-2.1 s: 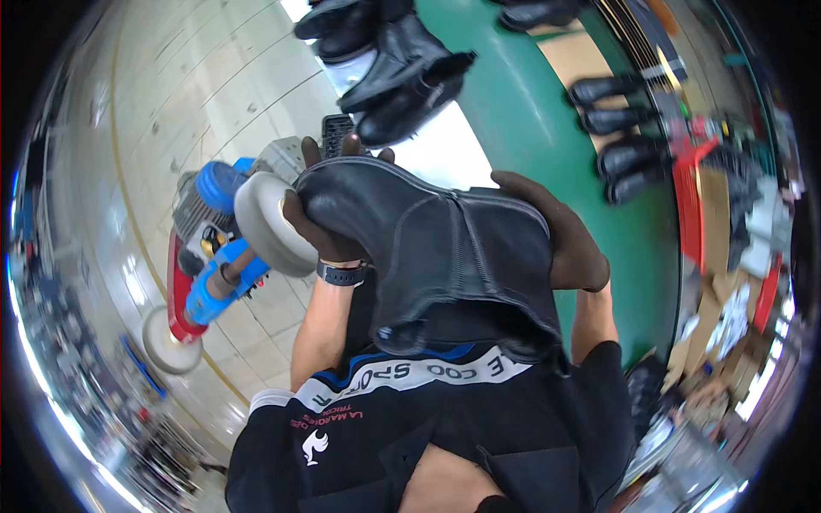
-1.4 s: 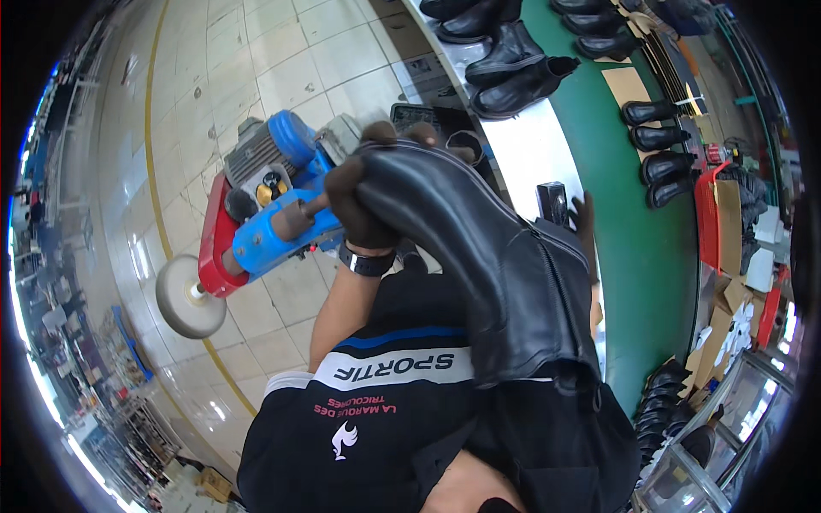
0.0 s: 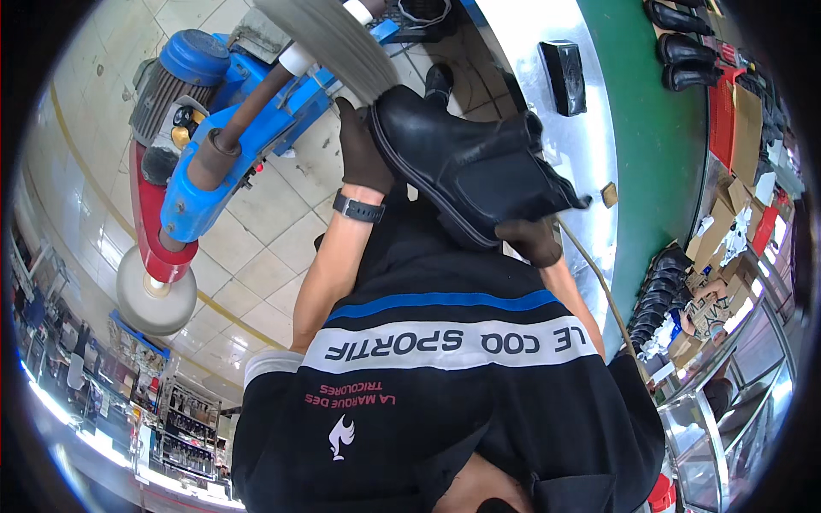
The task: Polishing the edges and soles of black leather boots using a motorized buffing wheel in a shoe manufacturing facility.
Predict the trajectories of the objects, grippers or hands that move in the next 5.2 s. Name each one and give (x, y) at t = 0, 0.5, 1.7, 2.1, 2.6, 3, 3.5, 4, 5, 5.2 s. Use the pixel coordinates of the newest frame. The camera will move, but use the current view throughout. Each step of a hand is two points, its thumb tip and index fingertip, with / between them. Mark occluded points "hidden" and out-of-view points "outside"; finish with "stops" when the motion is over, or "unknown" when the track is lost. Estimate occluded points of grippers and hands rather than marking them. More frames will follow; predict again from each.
black leather ankle boot: (472, 167) (387, 141) (368, 131) (369, 187) (344, 237) (341, 243) (359, 238) (386, 232) (427, 141) (382, 160)
black polishing wax block: (563, 77) (563, 77) (563, 77) (569, 76) (405, 109) (399, 121) (459, 92) (555, 64) stops
left hand: (341, 97)/(397, 88) (378, 90)/(402, 83) (287, 115)/(280, 108) (242, 178)/(264, 155) (192, 253)/(204, 214) (194, 251)/(207, 214) (206, 226)/(228, 186) (206, 218)/(230, 177) (367, 89)/(386, 81) (379, 105)/(398, 94)
right hand: (493, 242)/(493, 202) (431, 176)/(402, 116) (434, 119)/(419, 119) (558, 89)/(587, 82) (418, 140)/(430, 86) (405, 148)/(427, 87) (451, 110)/(475, 66) (520, 164)/(528, 111) (435, 189)/(433, 145) (420, 184)/(388, 140)

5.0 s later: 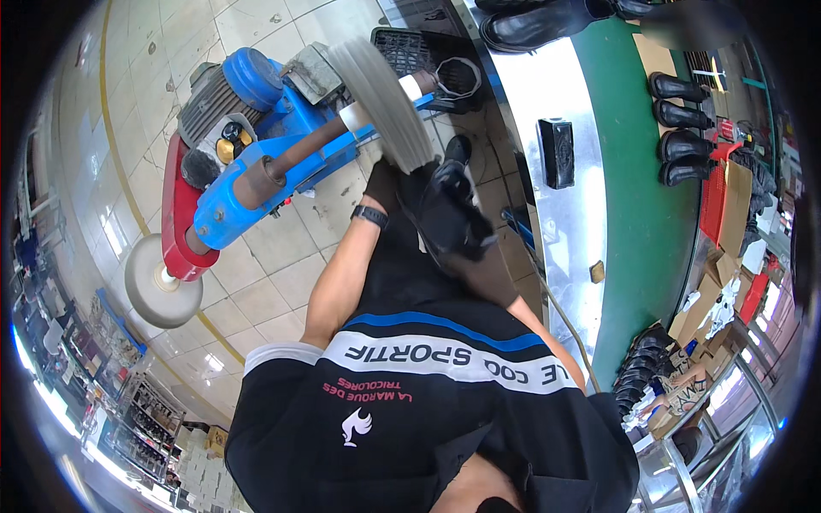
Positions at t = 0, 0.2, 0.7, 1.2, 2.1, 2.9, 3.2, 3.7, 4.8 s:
black leather ankle boot: (443, 208) (402, 217) (471, 182) (415, 183) (444, 199) (417, 208) (431, 217) (450, 216) (424, 184)
left hand: (398, 151)/(415, 147) (407, 168)/(424, 161) (403, 140)/(420, 136) (416, 136)/(400, 130) (372, 171)/(368, 168) (347, 186)/(368, 185) (362, 187)/(389, 180) (410, 187)/(425, 175) (378, 172)/(386, 162)
right hand: (446, 250)/(449, 213) (435, 243)/(415, 202) (477, 206)/(470, 196) (430, 222)/(436, 194) (449, 184)/(432, 185) (427, 232)/(437, 194) (462, 271)/(466, 206) (476, 260)/(468, 220) (451, 153)/(427, 158)

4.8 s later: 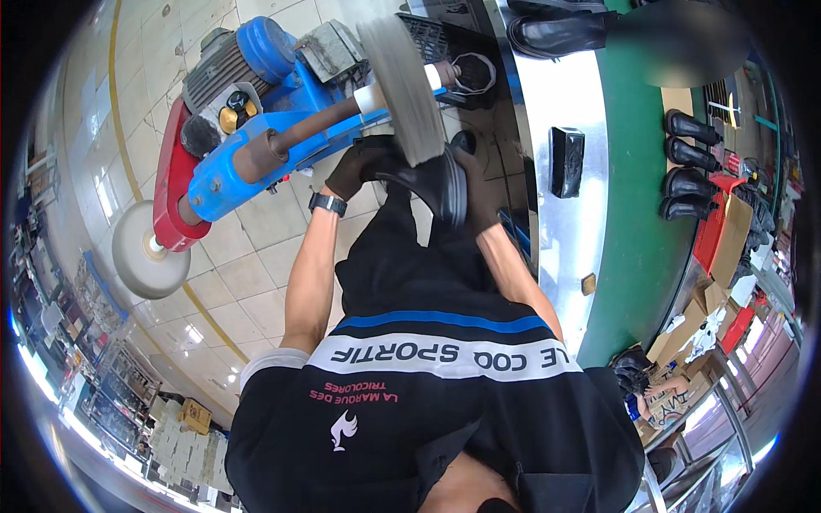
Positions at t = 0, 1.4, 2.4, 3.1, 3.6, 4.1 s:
black leather ankle boot: (426, 177) (497, 227) (603, 240) (607, 234) (682, 106) (690, 109)
left hand: (380, 159)/(389, 150) (442, 239)/(441, 201) (519, 291)/(557, 262) (649, 205)/(648, 182) (583, 139)/(599, 125) (469, 184)/(465, 156)
right hand: (458, 150)/(433, 152) (542, 207)/(515, 210) (613, 335)/(612, 238) (573, 240)/(583, 185) (661, 89)/(664, 102) (673, 60)/(685, 65)

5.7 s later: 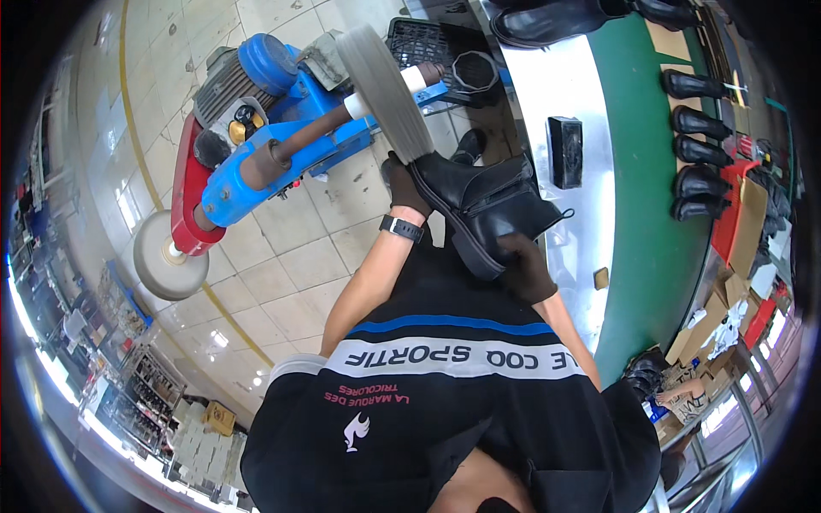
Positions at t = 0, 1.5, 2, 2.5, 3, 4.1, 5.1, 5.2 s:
black leather ankle boot: (488, 212) (464, 191) (408, 184) (432, 179) (449, 205) (420, 200) (455, 192) (464, 192)
left hand: (396, 146)/(424, 141) (379, 148)/(398, 141) (356, 138)/(353, 141) (459, 149)/(447, 132) (415, 223)/(405, 197) (367, 190)/(369, 178) (414, 175)/(424, 155) (421, 172)/(418, 160)
right hand: (498, 260)/(493, 245) (462, 219)/(458, 199) (466, 187)/(441, 199) (405, 231)/(428, 186) (448, 203)/(433, 206) (437, 267)/(448, 195) (482, 187)/(493, 158) (487, 182)/(493, 158)

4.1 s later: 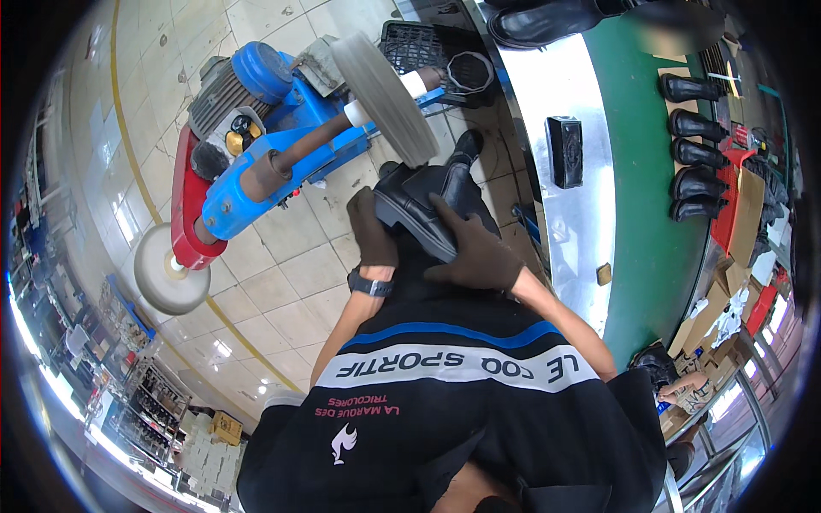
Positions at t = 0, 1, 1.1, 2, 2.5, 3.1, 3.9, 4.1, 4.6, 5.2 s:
black leather ankle boot: (423, 208) (452, 200) (460, 198) (427, 172) (566, 195) (753, 158) hidden (755, 110) (679, 75) (691, 83)
black polishing wax block: (564, 151) (564, 151) (564, 151) (564, 151) (564, 151) (564, 151) (564, 151) (564, 151) (564, 151) (546, 146)
left hand: (370, 199)/(371, 186) (415, 182)/(424, 162) (422, 178)/(418, 166) (391, 169)/(397, 156) (478, 204)/(483, 183) (691, 106)/(699, 106) (714, 107)/(706, 97) (684, 113)/(685, 80) (469, 188)/(461, 176) (453, 201)/(450, 191)
right hand: (443, 274)/(451, 201) (484, 192)/(493, 163) (489, 188)/(494, 162) (440, 137)/(422, 149) (576, 250)/(596, 193) (644, 190)/(648, 173) (684, 130)/(711, 156) (681, 99)/(690, 109) (647, 63)/(639, 61) (522, 162)/(549, 150)

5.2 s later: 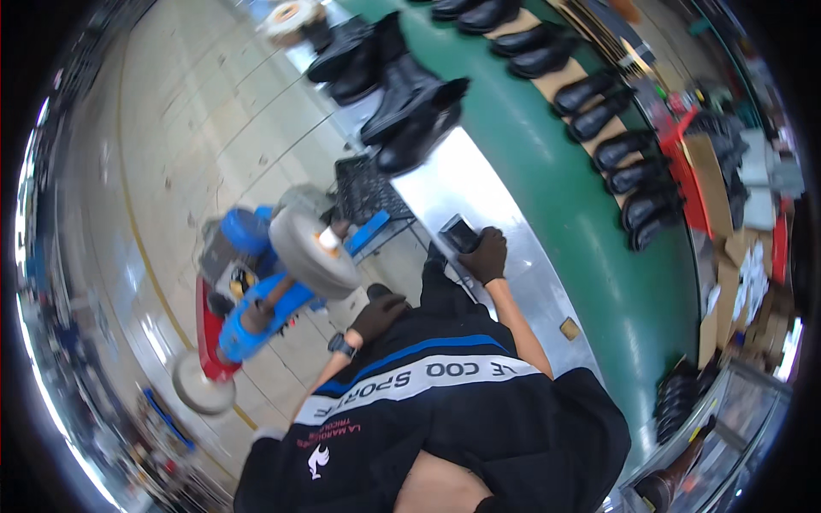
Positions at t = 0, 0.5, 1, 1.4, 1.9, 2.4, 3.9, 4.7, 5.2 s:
black polishing wax block: (462, 237) (371, 291) (361, 305) (362, 302) (364, 323) (388, 337) (377, 306) (509, 257) (509, 257)
left hand: (405, 308)/(405, 299) (401, 302)/(394, 277) (385, 297)/(373, 276) (386, 291)/(371, 267) (380, 296)/(387, 275) (388, 345)/(401, 317) (369, 282)/(379, 276) (391, 293)/(393, 293) (394, 291)/(395, 289)
right hand: (463, 254)/(484, 233) (381, 311)/(383, 261) (382, 322)/(384, 267) (377, 320)/(382, 264) (388, 307)/(392, 275) (426, 322)/(412, 284) (378, 298)/(381, 275) (544, 119)/(552, 111) (543, 61)/(543, 58)

